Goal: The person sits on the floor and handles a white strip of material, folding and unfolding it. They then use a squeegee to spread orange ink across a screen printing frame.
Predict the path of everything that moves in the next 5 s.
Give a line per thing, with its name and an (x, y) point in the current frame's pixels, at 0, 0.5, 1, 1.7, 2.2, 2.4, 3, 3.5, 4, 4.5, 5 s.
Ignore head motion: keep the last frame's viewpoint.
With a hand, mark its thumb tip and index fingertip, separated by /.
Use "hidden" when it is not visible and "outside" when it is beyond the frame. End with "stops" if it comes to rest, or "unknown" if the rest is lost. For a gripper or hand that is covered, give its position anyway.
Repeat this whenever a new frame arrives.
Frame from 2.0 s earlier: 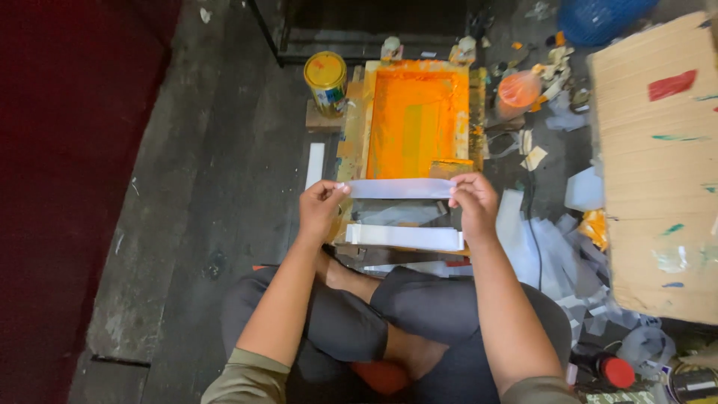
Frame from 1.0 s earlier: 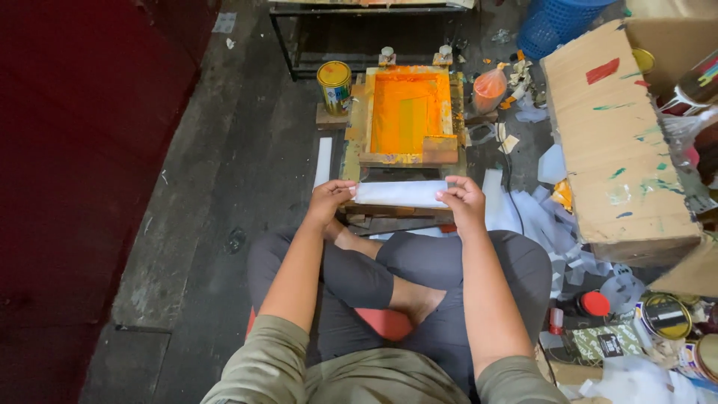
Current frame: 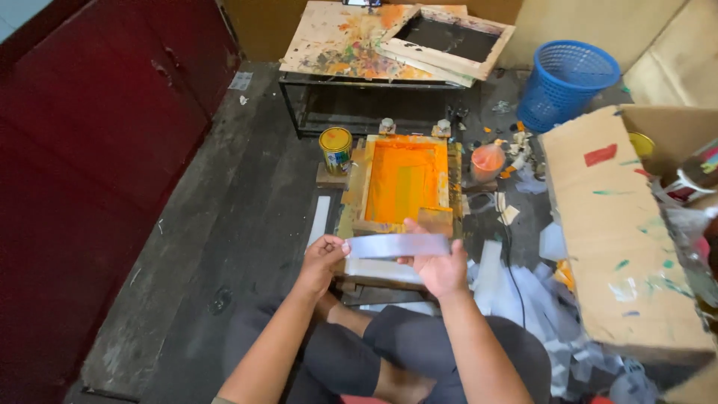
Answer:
translucent white strip: (397, 245) (423, 240) (437, 256) (409, 243) (397, 238) (397, 238) (383, 241) (369, 250) (372, 255) (396, 238) (399, 233)
left hand: (349, 248)/(342, 241) (372, 235)/(363, 231) (395, 253)/(386, 248) (355, 238)/(345, 236) (345, 235)/(332, 230) (342, 235)/(331, 225) (390, 241)/(398, 222) (422, 251)/(419, 250) (413, 245)/(403, 254) (379, 217)/(383, 228) (348, 230)/(353, 228)
right hand: (468, 242)/(410, 220) (407, 245)/(396, 225) (393, 251)/(384, 245) (428, 237)/(422, 229) (446, 236)/(435, 227) (449, 235)/(438, 227) (434, 241)/(427, 231) (421, 252)/(416, 241) (421, 255)/(413, 246) (442, 243)/(436, 234) (447, 235)/(444, 227)

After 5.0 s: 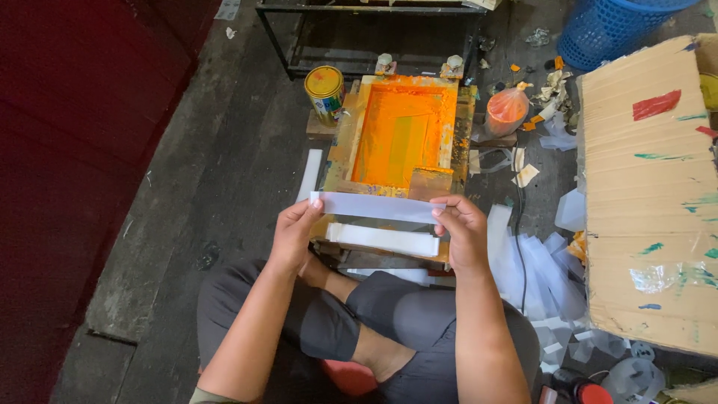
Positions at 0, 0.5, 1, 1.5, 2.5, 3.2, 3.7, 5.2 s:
translucent white strip: (378, 206) (382, 203) (388, 204) (397, 213) (420, 244) (413, 234) (364, 217) (365, 225)
left hand: (319, 201)/(327, 197) (320, 206)/(320, 206) (321, 211)/(325, 199) (335, 215)/(331, 205) (391, 245)/(384, 239) (351, 224)/(344, 218) (305, 208)/(298, 202) (386, 226)/(383, 212)
right hand: (435, 211)/(433, 200) (438, 211)/(435, 205) (435, 209)/(440, 198) (444, 217)/(443, 192) (384, 241)/(372, 212) (412, 225)/(390, 199) (418, 220)/(395, 198) (398, 226)/(395, 215)

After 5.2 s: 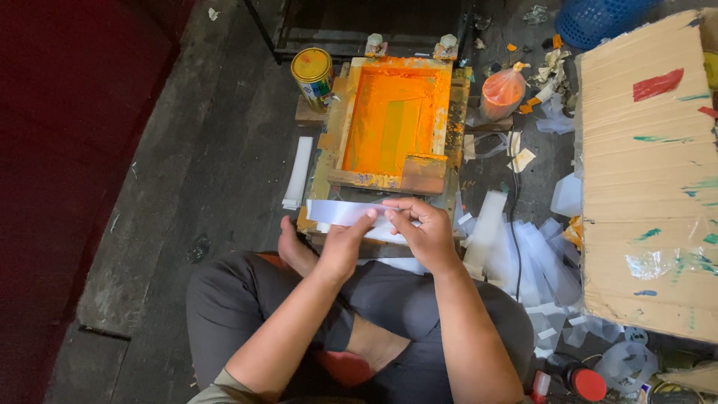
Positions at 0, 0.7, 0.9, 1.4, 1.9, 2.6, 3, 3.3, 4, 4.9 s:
translucent white strip: (355, 213) (365, 200) (360, 200) (367, 227) (362, 232) (342, 229) (353, 220) (378, 168) (382, 160) (386, 159)
wooden squeegee: (424, 173) (424, 173) (424, 173) (424, 173) hidden hidden (427, 125) (433, 91) (432, 95) (434, 98)
orange-inked screen printing frame: (394, 122) (394, 122) (394, 122) (394, 122) (394, 122) (392, 120) (388, 97) (387, 75) (383, 78) (382, 81)
left hand: (376, 213)/(373, 200) (309, 202)/(308, 191) (307, 208)/(306, 199) (316, 240)/(311, 228) (367, 285)/(364, 266) (332, 258)/(337, 239) (341, 240)/(347, 222) (366, 185)/(371, 168) (379, 193)/(375, 179) (389, 211)/(387, 186)
right hand: (387, 214)/(384, 203) (425, 195)/(420, 189) (414, 200)/(409, 195) (405, 217)/(407, 213) (356, 183)/(363, 182) (398, 190)/(393, 155) (395, 155)/(398, 140) (400, 119)/(411, 98) (399, 124)/(415, 105) (402, 128)/(413, 109)

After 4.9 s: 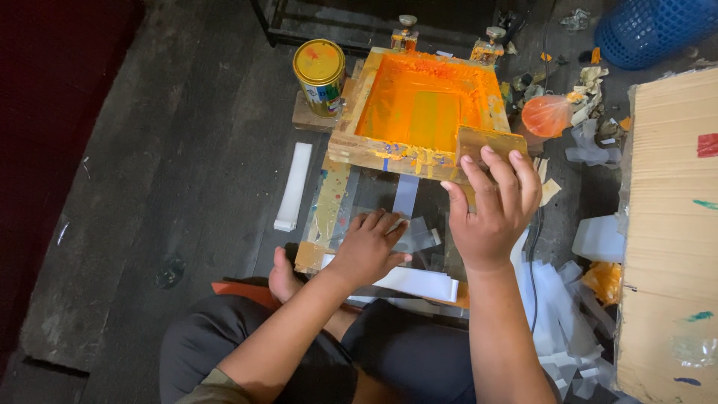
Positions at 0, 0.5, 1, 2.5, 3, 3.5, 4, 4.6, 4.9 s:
translucent white strip: (406, 193) (406, 193) (406, 194) (401, 212) hidden hidden hidden hidden hidden
wooden squeegee: (491, 149) (492, 149) (491, 150) (467, 184) (443, 214) (439, 233) (426, 163) (413, 170) (411, 211)
orange-inked screen printing frame: (422, 112) (423, 112) (422, 113) (419, 130) (419, 146) (414, 160) (413, 150) stops
left hand: (408, 257)/(405, 225) (408, 256)/(405, 227) (412, 254)/(405, 227) (395, 219)/(383, 190) (382, 230)/(371, 196) (348, 258)/(340, 218) (376, 237)/(361, 195) (375, 247)/(363, 203) (370, 251)/(359, 214)
right hand: (444, 179)/(464, 160) (444, 179)/(464, 160) (445, 178)/(463, 161) (434, 210)/(447, 174) (422, 231)/(420, 190) (427, 251)/(425, 208) (420, 172)/(420, 172) (406, 190)/(399, 165) (401, 213)/(407, 216)

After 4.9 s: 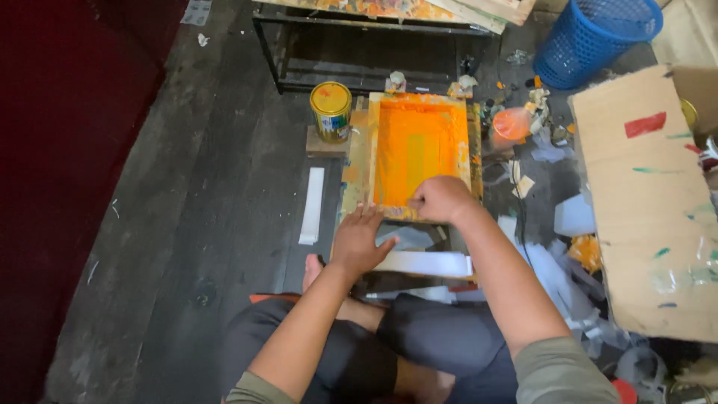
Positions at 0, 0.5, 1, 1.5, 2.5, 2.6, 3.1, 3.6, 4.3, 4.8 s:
wooden squeegee: (426, 204) (426, 170) (420, 157) (423, 207) (418, 162) (420, 175) (423, 187) (420, 159) (425, 199) (426, 144)
left hand: (398, 241)/(383, 214) (395, 226)/(383, 208) (397, 218)/(383, 197) (386, 228)/(381, 201) (390, 220)/(382, 200) (389, 222)/(382, 198) (385, 225)/(380, 199) (388, 219)/(382, 199) (384, 225)/(381, 200) (387, 217)/(381, 196)
right hand: (419, 207)/(423, 210) (419, 179)/(417, 173) (411, 164)/(411, 159) (422, 218)/(415, 209) (414, 176)/(406, 148) (418, 186)/(406, 158) (418, 194)/(412, 190) (412, 161)/(415, 157) (422, 204)/(417, 205) (421, 149)/(420, 151)

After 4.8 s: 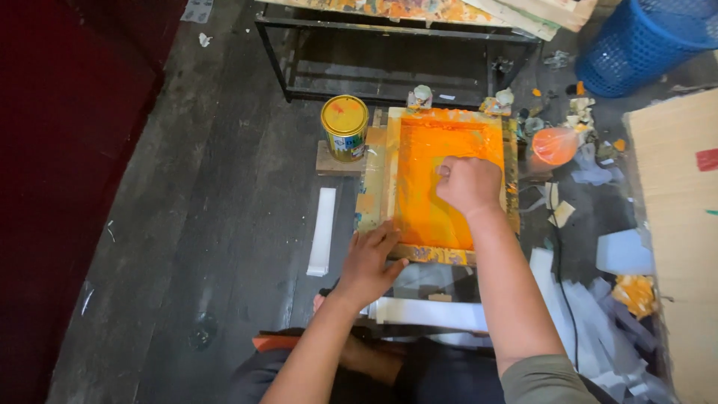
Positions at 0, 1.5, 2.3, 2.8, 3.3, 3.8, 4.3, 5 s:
wooden squeegee: (453, 171) (444, 186) (453, 196) (442, 203) (453, 211) (441, 191) (449, 239) (441, 185)
right hand: (448, 176)/(446, 178) (440, 195)/(438, 185) (452, 202)/(440, 188) (445, 213)/(428, 187) (456, 221)/(441, 212) (442, 202)/(430, 170) (454, 253)/(439, 242) (442, 195)/(434, 177)

